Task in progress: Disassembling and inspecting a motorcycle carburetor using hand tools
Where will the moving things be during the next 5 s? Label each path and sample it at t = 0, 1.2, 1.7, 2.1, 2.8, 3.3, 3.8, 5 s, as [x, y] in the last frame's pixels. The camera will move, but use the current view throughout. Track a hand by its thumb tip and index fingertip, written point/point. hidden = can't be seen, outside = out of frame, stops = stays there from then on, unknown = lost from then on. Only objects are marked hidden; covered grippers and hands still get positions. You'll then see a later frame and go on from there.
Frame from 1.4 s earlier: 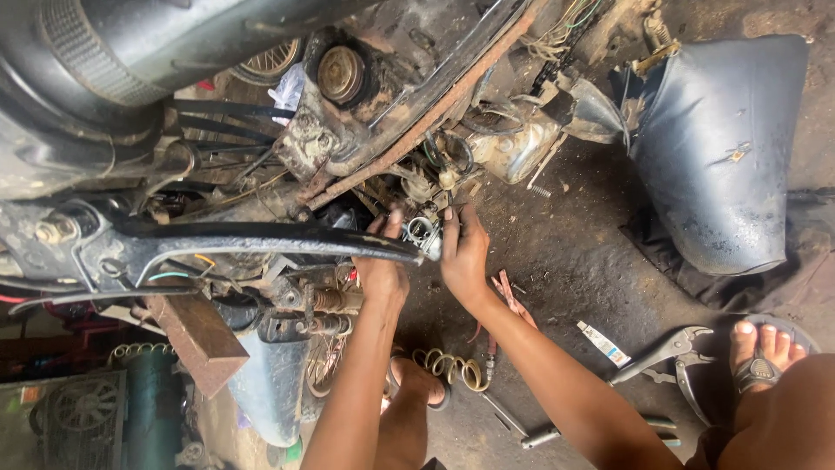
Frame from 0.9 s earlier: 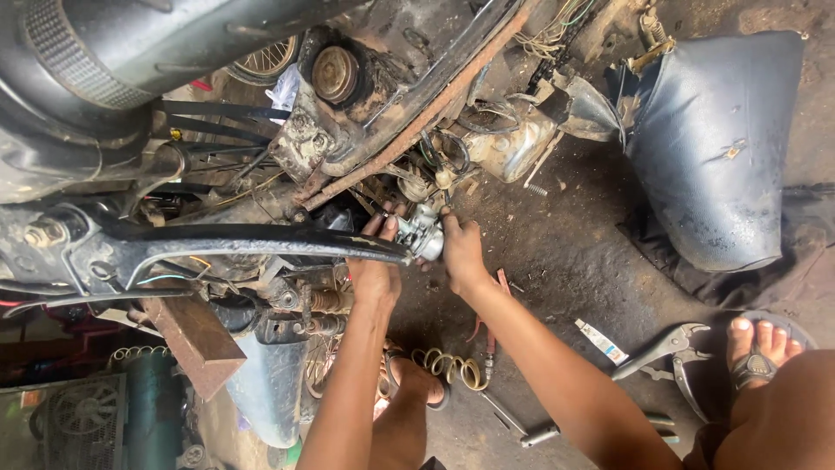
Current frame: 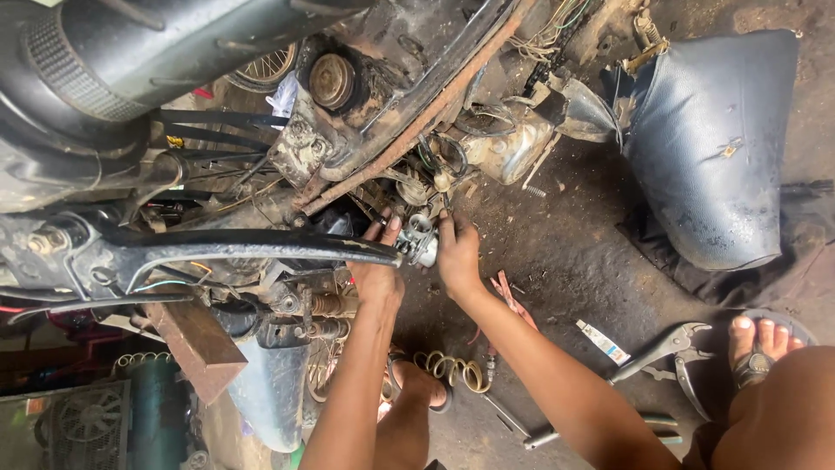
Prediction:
silver metal carburetor: [417, 242] [415, 239] [417, 233] [409, 232] [407, 233] hidden hidden [387, 219]
left hand: [396, 222]/[382, 221] [388, 216]/[385, 229] [371, 215]/[377, 222] [378, 212]/[376, 228] [379, 207]/[387, 212] [408, 230]/[381, 236] [411, 247]/[384, 240] [371, 222]/[381, 224]
right hand: [446, 211]/[438, 221] [447, 216]/[439, 228] [444, 205]/[437, 217] [435, 211]/[433, 221] [442, 213]/[438, 223] [415, 256]/[418, 229] [408, 247]/[412, 221] [406, 242]/[409, 231]

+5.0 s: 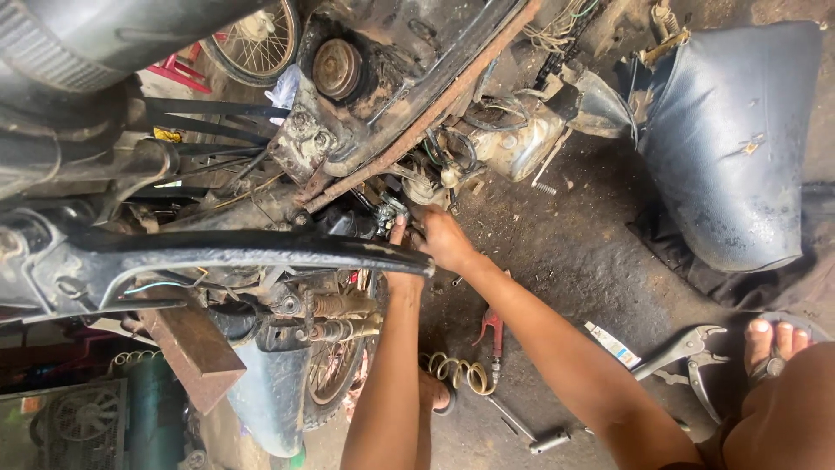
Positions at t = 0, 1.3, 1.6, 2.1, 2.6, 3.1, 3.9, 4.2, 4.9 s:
silver metal carburetor: [393, 215] hidden [404, 220] [376, 197] [394, 195] [392, 200] hidden hidden [374, 193]
left hand: [376, 219]/[386, 221] [397, 216]/[387, 213] [391, 211]/[379, 219] [396, 215]/[381, 218] [403, 216]/[391, 219] [392, 207]/[382, 210] [405, 220]/[392, 220] [401, 214]/[387, 215] [389, 221]/[374, 222]
right hand: [412, 239]/[414, 228] [399, 228]/[402, 211] [410, 231]/[410, 206] [387, 225]/[394, 179] [408, 221]/[399, 160] [379, 225]/[403, 190] [406, 206]/[405, 182] [416, 201]/[412, 181] [378, 193]/[401, 169]

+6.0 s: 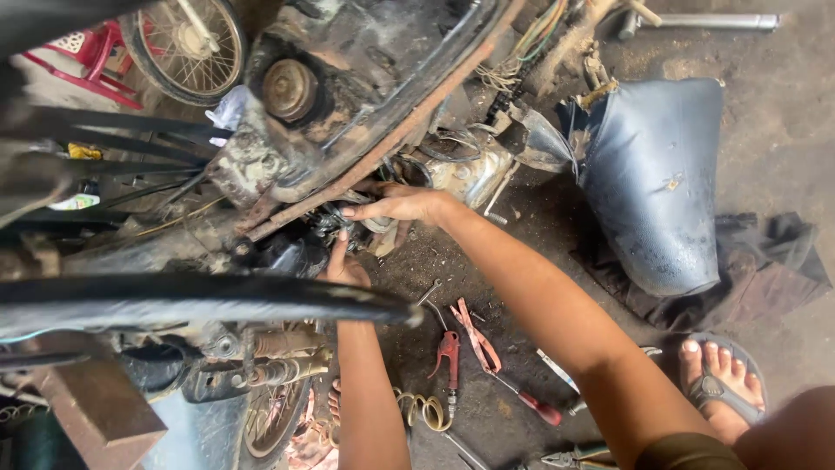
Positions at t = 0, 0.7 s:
left hand: [347, 235]/[322, 252] [349, 238]/[352, 237]

